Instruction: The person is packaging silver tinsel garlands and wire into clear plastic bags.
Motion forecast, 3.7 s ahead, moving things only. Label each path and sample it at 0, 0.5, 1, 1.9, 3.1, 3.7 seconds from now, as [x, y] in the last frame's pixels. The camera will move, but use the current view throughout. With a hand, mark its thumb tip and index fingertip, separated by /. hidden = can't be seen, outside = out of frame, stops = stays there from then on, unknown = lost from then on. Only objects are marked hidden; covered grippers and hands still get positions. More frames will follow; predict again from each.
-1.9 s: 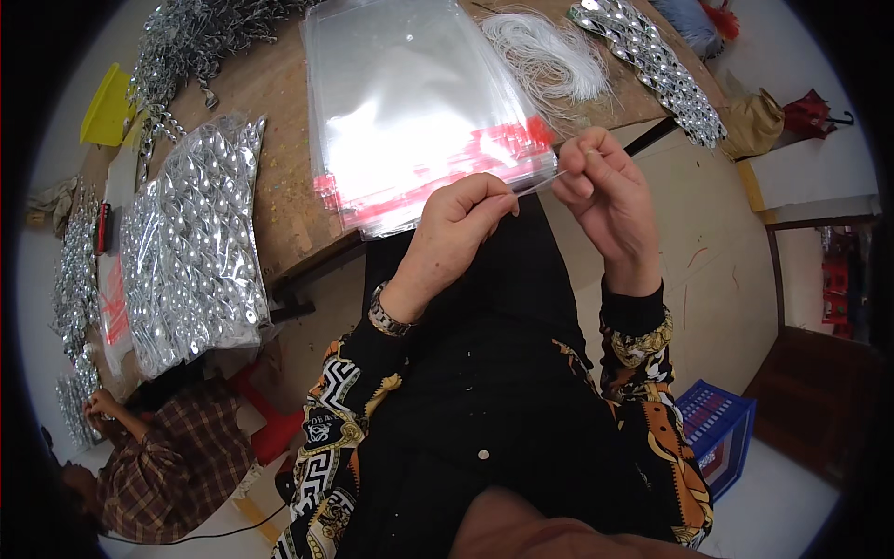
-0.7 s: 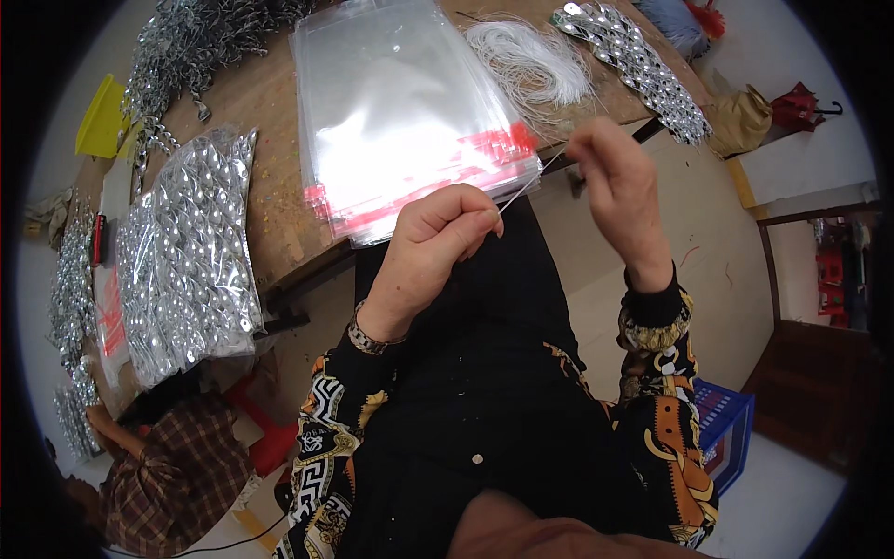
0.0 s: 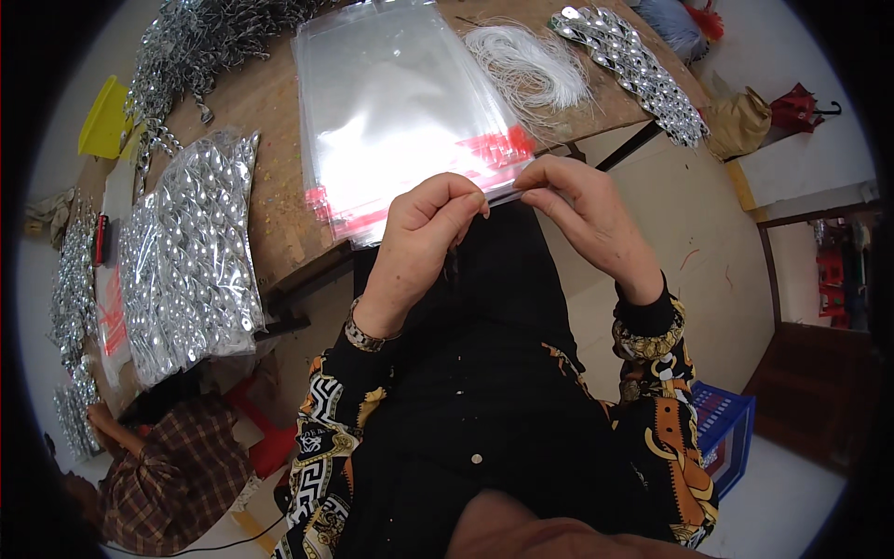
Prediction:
white string: [503, 197] [501, 200] [510, 196] [567, 163] hidden hidden
twisted silver ornament: [451, 266] [456, 270] [461, 262] [501, 200] [665, 46] [652, 59]
left hand: [473, 200]/[483, 207] [485, 201]/[494, 213] [466, 202]/[474, 215] [503, 227]/[513, 219] [451, 152]/[469, 145] [432, 165]/[449, 161]
right hand: [537, 192]/[532, 185] [512, 202]/[497, 184] [547, 174]/[550, 179] [607, 144]/[601, 150] [690, 85]/[691, 84] [668, 69]/[668, 68]

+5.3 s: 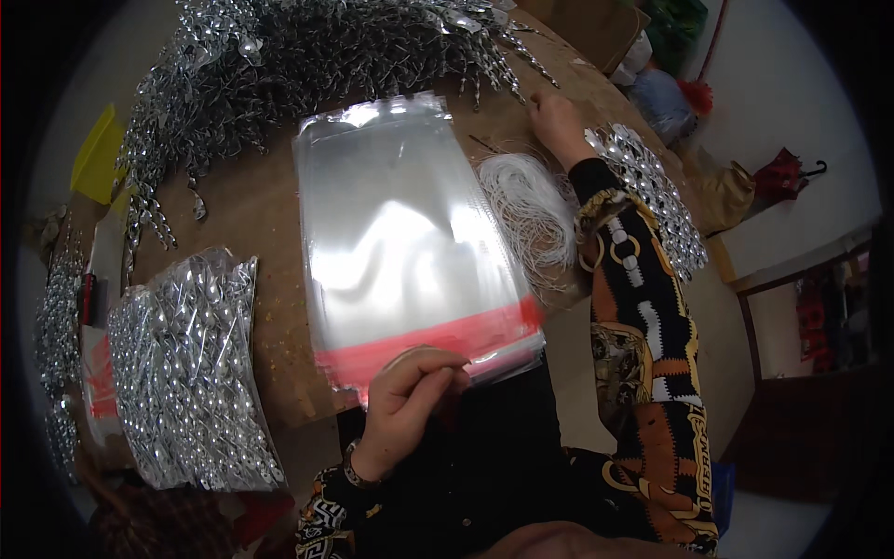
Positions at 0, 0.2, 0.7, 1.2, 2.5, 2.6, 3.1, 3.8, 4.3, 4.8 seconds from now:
twisted silver ornament: hidden hidden hidden hidden [379, 270] [377, 274] [284, 248] [294, 252] [278, 256] [344, 314]
twisted silver ornament: hidden hidden hidden hidden [366, 275] [357, 284] [304, 269] [309, 287] [294, 347] [294, 347]
left hand: [441, 370]/[460, 360] [445, 378]/[464, 367] [423, 362]/[442, 351] [425, 363]/[443, 354] [398, 329]/[368, 275] [376, 333]/[350, 278] [301, 326]/[287, 282] [299, 321]/[288, 285] [294, 334]/[275, 293] [369, 364]/[371, 318]
right hand: [533, 106]/[533, 100] [521, 92]/[529, 88] [515, 78]/[527, 79] [529, 94]/[528, 102] [408, 407]/[407, 405] [398, 422]/[396, 409] [446, 455]/[433, 435] [585, 287]/[577, 274] [569, 241]/[570, 231] [548, 224]/[544, 218]

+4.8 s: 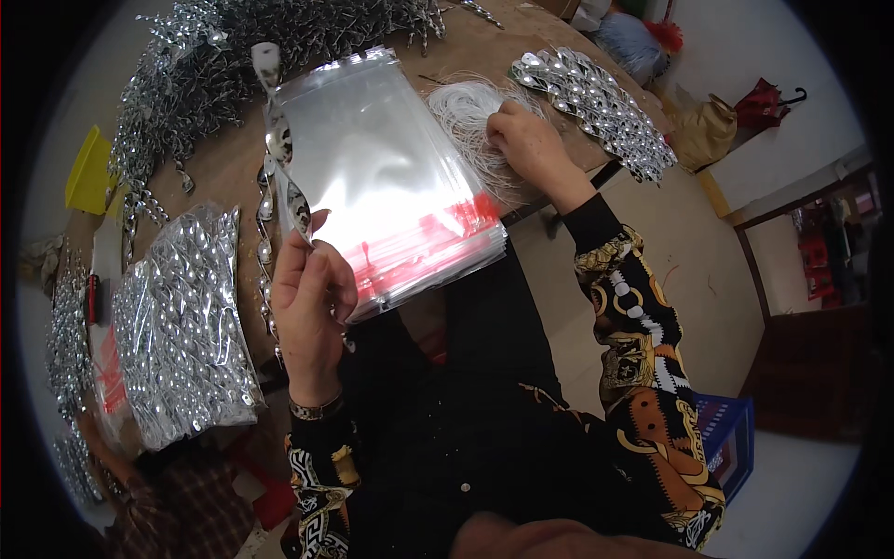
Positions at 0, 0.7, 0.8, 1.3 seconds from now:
twisted silver ornament: [298, 210] [357, 214] [358, 215] [426, 235]
white string: hidden [503, 119] [502, 124] [495, 154]
left hand: [321, 251]/[323, 215] [384, 231]/[396, 209] [386, 233]/[397, 210] [438, 276]/[443, 254]
right hand: [496, 136]/[492, 131] [514, 107]/[508, 106] [517, 109]/[511, 109] [513, 152]/[510, 154]

